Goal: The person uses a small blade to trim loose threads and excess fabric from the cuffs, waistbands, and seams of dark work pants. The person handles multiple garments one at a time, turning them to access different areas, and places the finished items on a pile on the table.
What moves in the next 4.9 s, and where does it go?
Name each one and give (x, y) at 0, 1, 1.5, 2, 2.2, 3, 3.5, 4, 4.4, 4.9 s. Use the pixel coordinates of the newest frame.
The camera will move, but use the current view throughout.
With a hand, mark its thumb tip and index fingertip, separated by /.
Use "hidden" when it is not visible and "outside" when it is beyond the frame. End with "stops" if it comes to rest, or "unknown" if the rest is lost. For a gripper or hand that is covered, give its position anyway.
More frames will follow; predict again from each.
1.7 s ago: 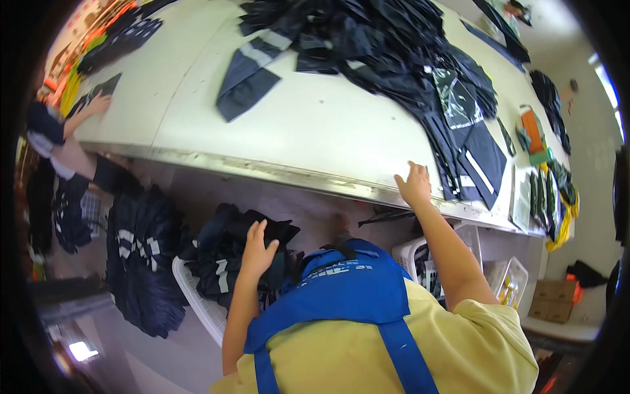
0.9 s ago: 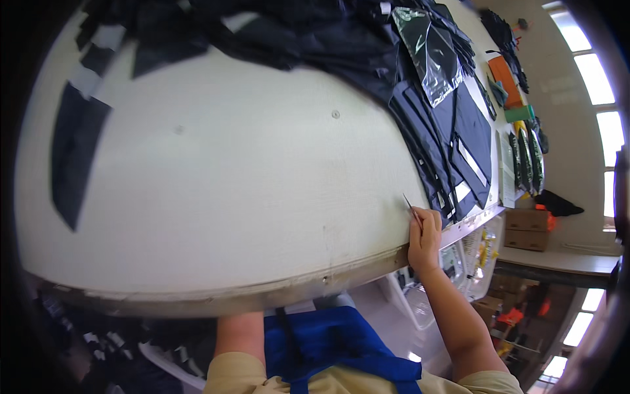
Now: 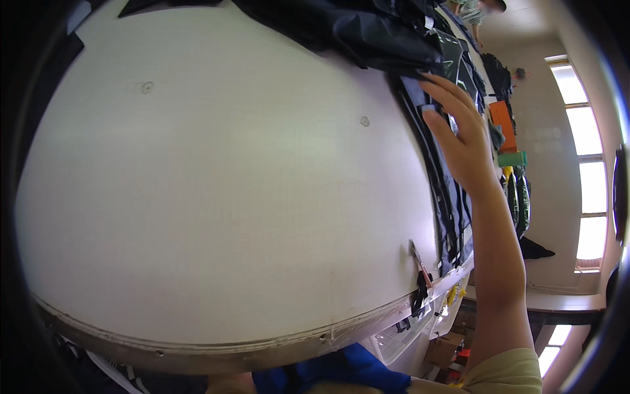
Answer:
thread snips with black strap: (421, 266) (419, 257) (414, 258) (413, 250) (413, 252) (424, 264) (424, 264) (424, 264) (424, 264) (447, 263)
dark fabric pouch with glossy clear side: (453, 57) (453, 57) (453, 57) (453, 57) (453, 57) (454, 83) (495, 88) (485, 91) (462, 52) (462, 52)
left hand: (203, 265)/(192, 262) (213, 286)/(202, 279) (199, 286)/(187, 276) (181, 284)/(171, 271) (190, 274)/(181, 262) (197, 281)/(189, 265) (170, 319)/(148, 283) (175, 320)/(161, 294) (293, 200)/(375, 133) (317, 191)/(309, 182)
right hand: (429, 114)/(427, 86) (418, 265)/(421, 251) (412, 265)/(416, 254) (410, 258)/(416, 248) (409, 260)/(415, 249) (436, 129)/(435, 120) (565, 136)/(571, 124) (552, 99)/(557, 83) (455, 226)/(460, 186) (432, 263)/(431, 259)

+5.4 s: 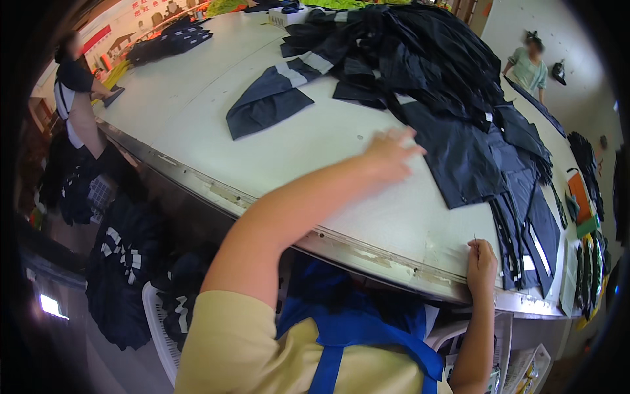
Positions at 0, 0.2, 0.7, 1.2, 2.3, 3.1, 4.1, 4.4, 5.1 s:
thread snips with black strap: (476, 247) (476, 250) (505, 247) (433, 194) (464, 221) (447, 242) (449, 223) (462, 213) (461, 213)
dark work pants with reflective stripes: (295, 74) (291, 74) (313, 84) (373, 124) (401, 157) (393, 164) stops
left hand: (407, 172)/(419, 148) (289, 118)/(287, 105) (294, 127)/(293, 128) (372, 175)/(382, 177) (391, 287)/(397, 265) (411, 243)/(417, 232) (413, 228)/(416, 216) (405, 223)/(410, 219) (402, 215)/(416, 211)
right hand: (476, 249)/(475, 246) (475, 250)/(473, 247) (498, 244)/(494, 237) (404, 210)/(414, 188) (443, 225)/(447, 225) (413, 252)/(422, 230) (413, 232)/(419, 221) (434, 225)/(434, 222) (454, 216)/(442, 210)

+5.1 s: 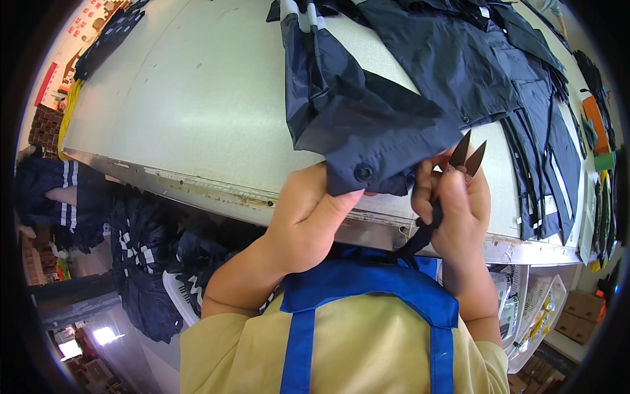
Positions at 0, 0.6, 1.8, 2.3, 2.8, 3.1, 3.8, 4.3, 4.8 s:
thread snips with black strap: (461, 165) (416, 192) (420, 187) (419, 197) (404, 196) (476, 203) (524, 187) (485, 169) (473, 163)
dark work pants with reflective stripes: (345, 84) (340, 85) (341, 87) (331, 88) (334, 88) (284, 83) (426, 42) (398, 60) (384, 57)
left hand: (353, 180)/(381, 165) (339, 190)/(372, 163) (353, 186)/(363, 162) (333, 185)/(348, 144) (339, 186)/(354, 156) (186, 157)/(179, 134) (483, 108)/(483, 95) (399, 153)/(409, 139) (419, 138)/(407, 121)
right hand: (449, 169)/(429, 155) (402, 208)/(411, 181) (384, 198)/(390, 187) (394, 215)/(414, 180) (384, 210)/(405, 188) (438, 217)/(455, 175) (514, 171)/(516, 161) (464, 174)/(464, 155) (467, 177)/(484, 150)

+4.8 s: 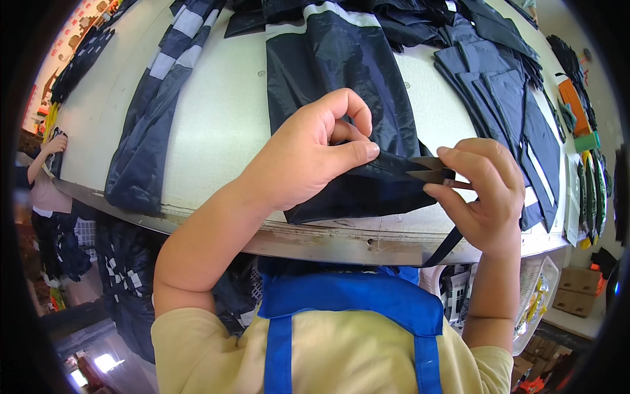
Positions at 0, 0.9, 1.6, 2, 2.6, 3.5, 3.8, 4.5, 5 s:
thread snips with black strap: (438, 172) (402, 173) (459, 161) (408, 138) (413, 160) (472, 92) (464, 98) (397, 163) (384, 160)
dark work pants with reflective stripes: (335, 69) (327, 69) (312, 68) (301, 31) (288, 39) (323, 88) (306, 83) (295, 76) (295, 77)
left hand: (377, 152)/(363, 135) (380, 152)/(349, 138) (343, 183)/(351, 177) (356, 50)/(349, 6) (236, 77)/(270, 46) (263, 151)/(283, 149) (293, 189)/(306, 158) (343, 195)/(352, 162) (347, 203)/(352, 169)
right hand: (433, 187)/(449, 158) (410, 189)/(417, 167) (429, 163)/(436, 129) (404, 132)/(395, 131) (372, 160)/(397, 86) (459, 101)/(450, 111) (451, 110)/(443, 117) (400, 183)/(407, 152) (393, 175)/(398, 146)

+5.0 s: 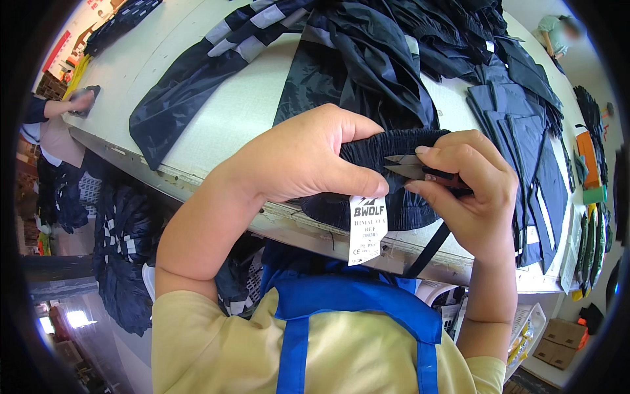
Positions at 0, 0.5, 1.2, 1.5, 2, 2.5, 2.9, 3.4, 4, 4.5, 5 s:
thread snips with black strap: (418, 170) (439, 168) (429, 172) (439, 168) (443, 172) (447, 178) (441, 172) (437, 170) (460, 169) (454, 169) (471, 155)
dark work pants with reflective stripes: (359, 84) (361, 81) (362, 81) (361, 82) (360, 82) (362, 83) (363, 84) (363, 82) (360, 76) (355, 77) (357, 63)
left hand: (385, 199)/(391, 173) (391, 203)/(401, 173) (380, 212)/(391, 187) (381, 211)/(393, 188) (382, 214)/(392, 191) (383, 215)/(394, 195) (382, 215)/(393, 194) (381, 216)/(391, 196) (387, 214)/(404, 178) (391, 173)/(404, 155) (386, 186)/(378, 176)
right hand: (423, 185)/(433, 161) (432, 186)/(447, 156) (423, 188)/(432, 161) (430, 187)/(442, 157) (434, 191)/(447, 160) (436, 196)/(451, 164) (431, 190)/(443, 156) (429, 189)/(437, 157) (440, 185)/(445, 133) (433, 177)/(437, 162) (441, 169)/(445, 166)

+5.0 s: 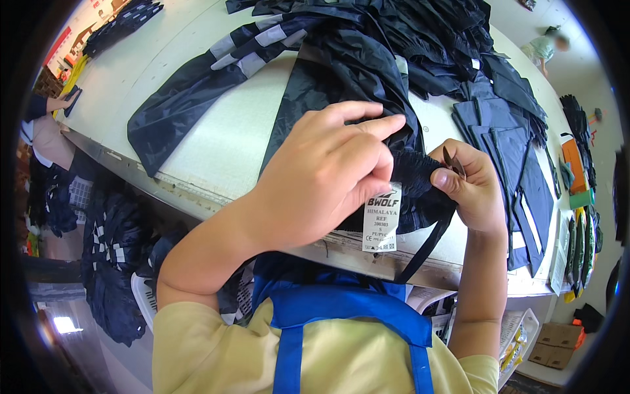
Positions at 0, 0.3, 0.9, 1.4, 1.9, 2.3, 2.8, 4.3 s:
thread snips with black strap: (454, 165) (457, 165) (444, 224) (459, 201) (414, 230) (420, 220) (399, 235) (410, 224)
dark work pants with reflective stripes: (354, 84) (360, 91) (366, 110) (354, 129) (350, 127) (352, 128) (350, 131) (354, 138)
left hand: (378, 193)/(372, 184) (345, 275)/(347, 232) (378, 207)/(388, 198) (356, 226)/(376, 217) (351, 221)/(348, 213) (346, 221)/(343, 215) (350, 215)/(343, 215) (346, 222)/(345, 224)
right hand: (427, 178)/(431, 176) (431, 179)/(434, 175) (438, 215)/(430, 203) (430, 210)/(415, 190) (380, 246)/(376, 212) (385, 225)/(386, 219) (385, 252)/(399, 220) (393, 246)/(409, 216)

